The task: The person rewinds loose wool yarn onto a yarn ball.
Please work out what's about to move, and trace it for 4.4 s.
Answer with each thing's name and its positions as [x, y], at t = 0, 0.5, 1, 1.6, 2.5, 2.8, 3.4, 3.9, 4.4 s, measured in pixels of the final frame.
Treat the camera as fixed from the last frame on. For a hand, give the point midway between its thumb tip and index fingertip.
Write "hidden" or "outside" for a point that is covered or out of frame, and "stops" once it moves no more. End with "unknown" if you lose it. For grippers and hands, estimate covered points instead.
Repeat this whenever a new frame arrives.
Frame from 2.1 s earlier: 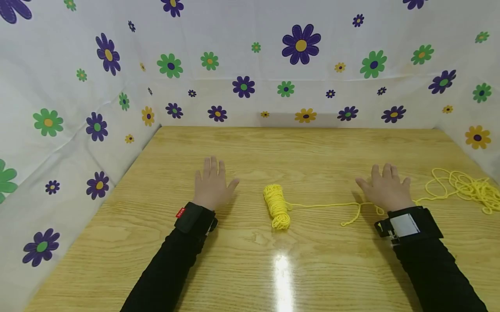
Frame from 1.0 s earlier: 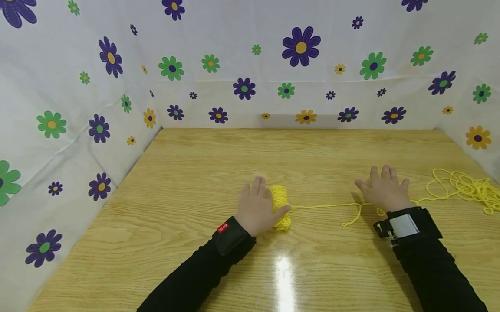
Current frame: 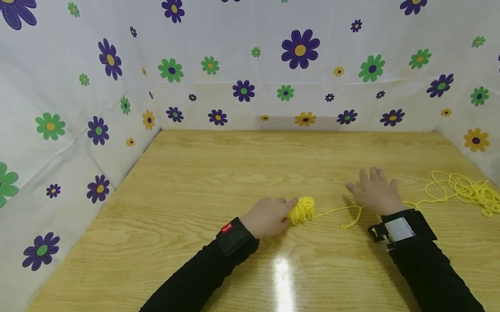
yellow yarn ball: [297, 212] [289, 184] [285, 167] [279, 140] [274, 133] [277, 132] [287, 155] [283, 182] [275, 155]
left hand: [284, 205] [275, 183] [271, 166] [265, 141] [261, 132] [261, 128] [266, 143] [271, 167] [265, 147]
right hand: [338, 175] [299, 185] [270, 180] [266, 161] [267, 152] [268, 152] [275, 161] [283, 160] [279, 157]

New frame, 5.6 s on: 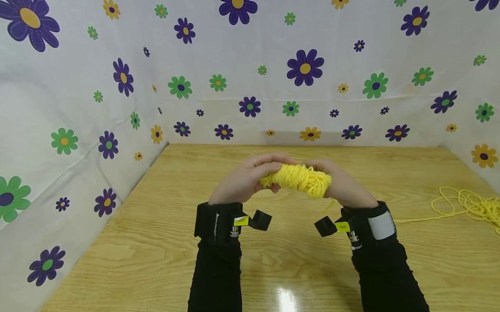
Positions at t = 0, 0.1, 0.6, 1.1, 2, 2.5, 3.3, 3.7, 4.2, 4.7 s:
yellow yarn ball: [296, 179] [297, 186] [290, 188] [281, 165] [293, 161] [296, 191] [287, 178] [279, 161] [282, 152] [298, 177]
loose yellow yarn: [473, 204] [472, 204] [470, 203] [469, 203] [467, 203] [466, 204] [466, 204] [462, 208] [463, 212] [465, 214]
left hand: [278, 164] [280, 169] [281, 179] [272, 160] [274, 155] [283, 177] [276, 168] [267, 155] [266, 149] [278, 165]
right hand: [288, 179] [288, 178] [293, 171] [286, 172] [278, 183] [286, 182] [290, 173] [282, 179] [276, 188] [288, 182]

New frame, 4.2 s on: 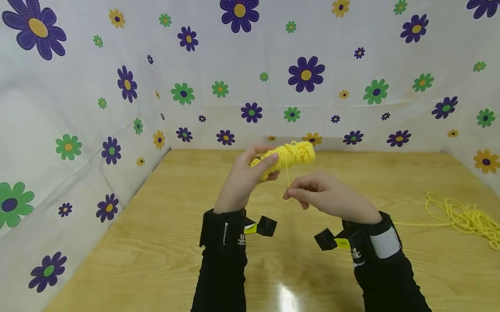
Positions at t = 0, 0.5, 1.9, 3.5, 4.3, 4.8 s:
yellow yarn ball: [284, 157] [300, 182] [289, 186] [305, 194] [299, 191] [291, 179]
loose yellow yarn: [466, 218] [469, 219] [454, 223] [433, 225] [434, 221] [422, 225]
left hand: [268, 153] [280, 170] [276, 176] [286, 179] [286, 181] [277, 171]
right hand: [278, 193] [290, 187] [297, 175] [291, 194] [301, 178] [301, 172]

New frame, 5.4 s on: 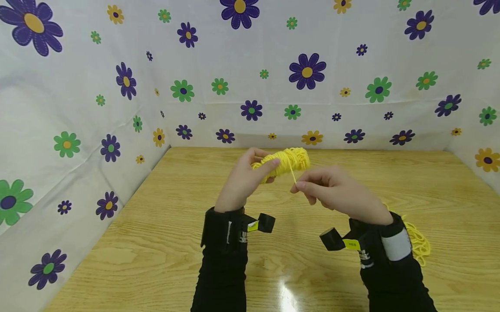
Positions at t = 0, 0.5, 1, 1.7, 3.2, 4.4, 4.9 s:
yellow yarn ball: [282, 163] [291, 161] [299, 185] [301, 198] [284, 166] [301, 187] [296, 199]
loose yellow yarn: [409, 236] [407, 236] [406, 237] [409, 243] [345, 237] [343, 240] [345, 242]
left hand: [266, 159] [269, 158] [278, 175] [284, 186] [268, 162] [279, 177] [277, 186]
right hand: [286, 187] [280, 194] [290, 190] [295, 186] [289, 178] [293, 193] [291, 196]

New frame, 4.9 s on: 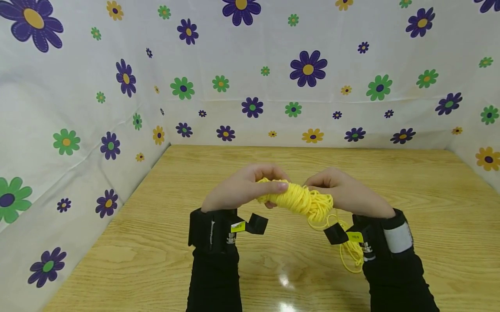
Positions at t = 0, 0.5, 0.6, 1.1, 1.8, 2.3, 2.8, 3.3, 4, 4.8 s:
yellow yarn ball: [296, 198] [296, 202] [296, 202] [294, 196] [284, 164] [286, 155] [298, 176] [299, 199] [292, 188] [282, 164]
loose yellow yarn: [345, 241] [348, 244] [348, 244] [338, 243] [330, 245] [329, 246] [329, 246] [327, 244] [321, 234] [323, 226]
left hand: [278, 185] [280, 188] [282, 189] [281, 185] [269, 159] [267, 151] [276, 165] [283, 184] [279, 178] [266, 158]
right hand: [291, 195] [298, 192] [298, 190] [295, 178] [284, 184] [279, 193] [283, 185] [295, 185] [301, 174] [295, 176]

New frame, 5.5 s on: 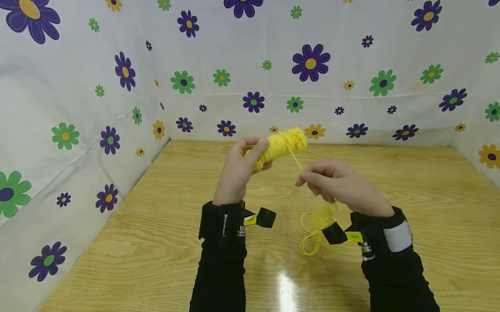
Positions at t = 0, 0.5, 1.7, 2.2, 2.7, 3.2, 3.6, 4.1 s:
yellow yarn ball: [278, 146] [280, 139] [295, 194] [290, 190] [285, 177] [283, 162] [282, 156] [283, 148]
loose yellow yarn: [319, 225] [312, 238] stops
left hand: [258, 143] [257, 138] [279, 180] [277, 177] [272, 168] [267, 156] [264, 151] [263, 144]
right hand: [290, 179] [285, 184] [297, 180] [300, 174] [300, 174] [294, 176] [289, 179] [286, 180]

